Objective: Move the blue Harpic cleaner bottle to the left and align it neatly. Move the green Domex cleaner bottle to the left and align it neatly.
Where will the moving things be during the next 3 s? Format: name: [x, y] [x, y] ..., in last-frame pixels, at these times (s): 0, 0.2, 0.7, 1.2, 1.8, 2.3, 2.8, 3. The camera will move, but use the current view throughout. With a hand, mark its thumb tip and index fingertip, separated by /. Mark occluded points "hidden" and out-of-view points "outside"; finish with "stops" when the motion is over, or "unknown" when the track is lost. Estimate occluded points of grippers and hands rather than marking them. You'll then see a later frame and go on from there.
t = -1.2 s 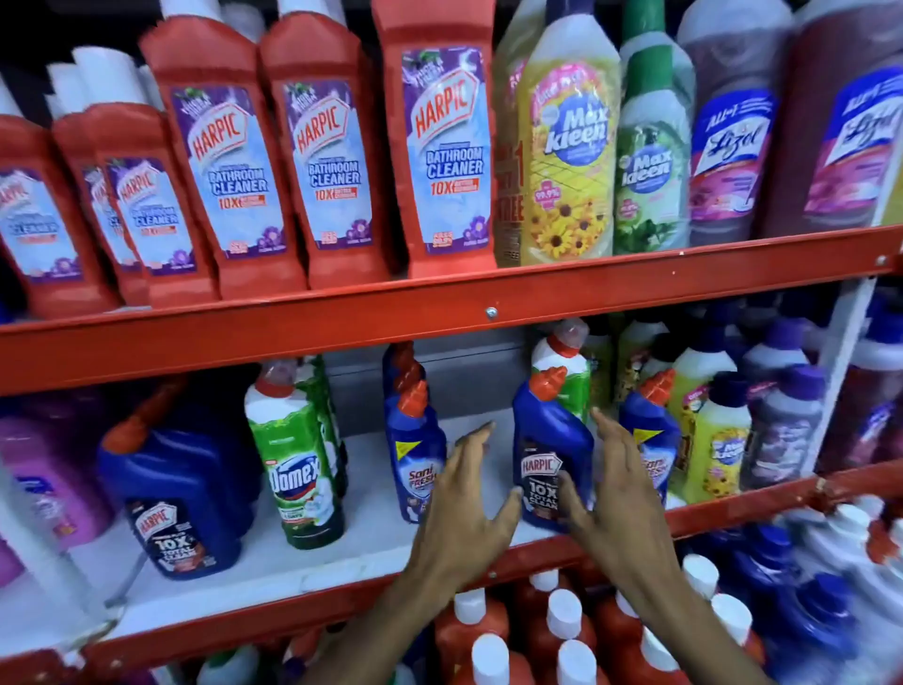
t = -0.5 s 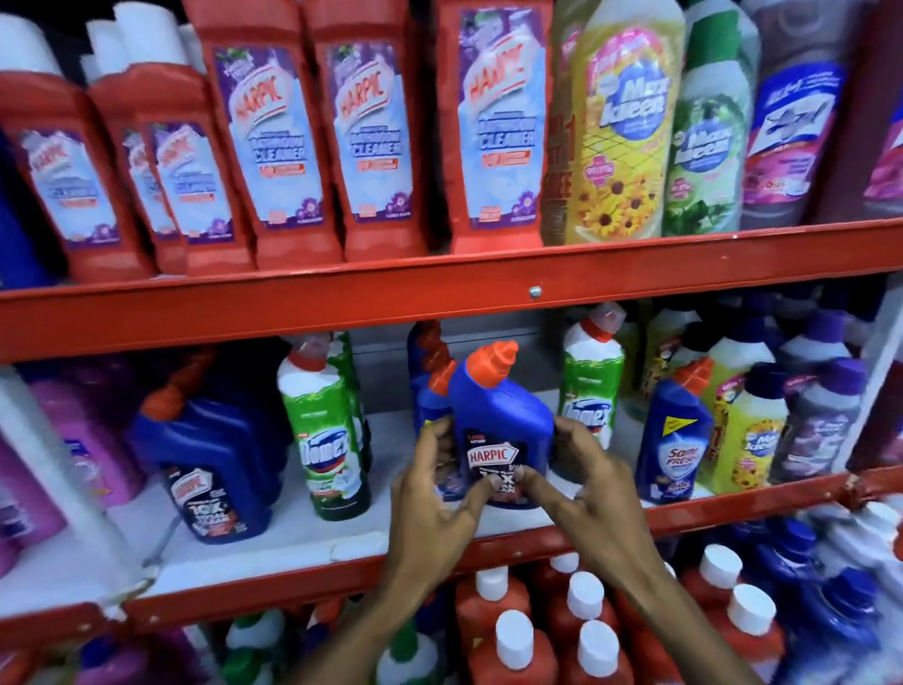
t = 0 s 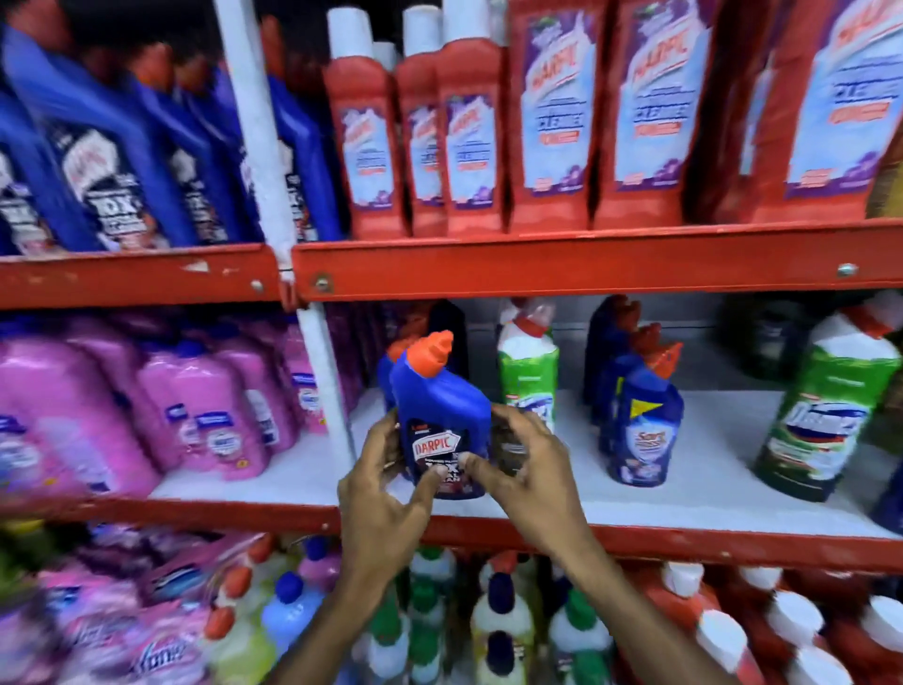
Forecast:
blue Harpic cleaner bottle: [442, 419] [410, 427] [409, 443] stops
green Domex cleaner bottle: [825, 407] [825, 407] [825, 407] [825, 407] [824, 395] [784, 418] [556, 409] [531, 409]
left hand: [439, 474]/[414, 413] [406, 477]/[379, 413] [431, 476]/[393, 414] [666, 491]/[683, 414] [793, 459]/[779, 401] [769, 474]/[743, 419] [566, 460]/[530, 411] [540, 460]/[512, 416]
right hand: [465, 459]/[477, 410] [425, 463]/[442, 423] [489, 465]/[507, 407] [738, 486]/[776, 411] [840, 476]/[852, 435] [814, 476]/[816, 445] [584, 456]/[587, 427] [556, 454]/[555, 430]

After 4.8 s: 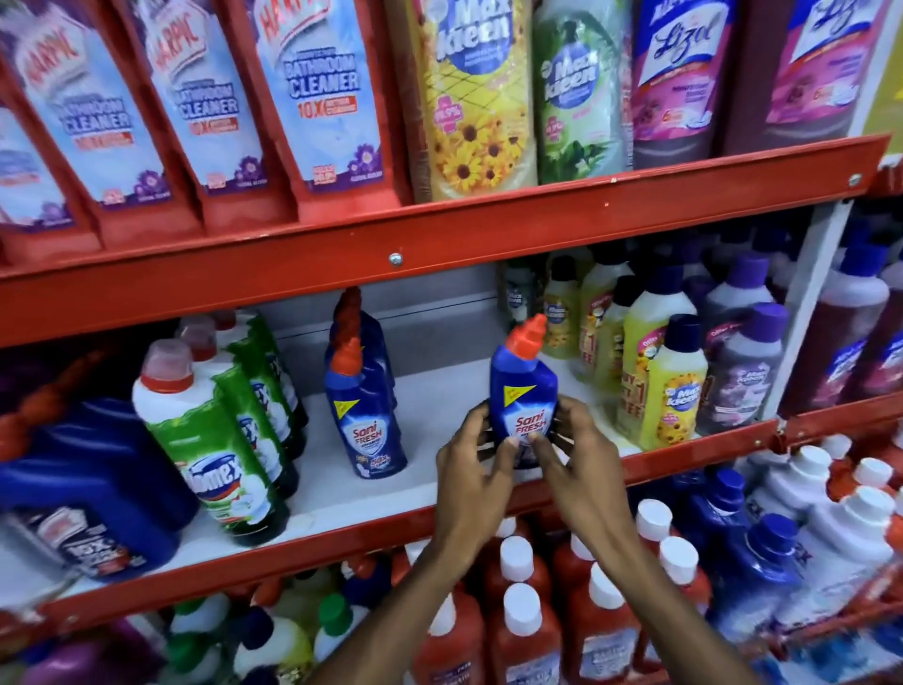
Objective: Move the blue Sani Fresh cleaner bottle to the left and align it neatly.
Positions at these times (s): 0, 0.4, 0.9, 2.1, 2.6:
green Domex cleaner bottle: [209, 449] [209, 449] [209, 449] [219, 447] [181, 459]
blue Sani Fresh cleaner bottle: [523, 397] [354, 439] [347, 447] [337, 450] [337, 450]
left hand: [509, 439]/[502, 401] [351, 483]/[340, 444] [338, 468]/[336, 445] [178, 477]/[237, 460] [26, 586]/[74, 536]
right hand: [534, 437]/[540, 398] [378, 476]/[375, 442] [374, 477]/[394, 414] [258, 464]/[250, 462] [231, 527]/[195, 511]

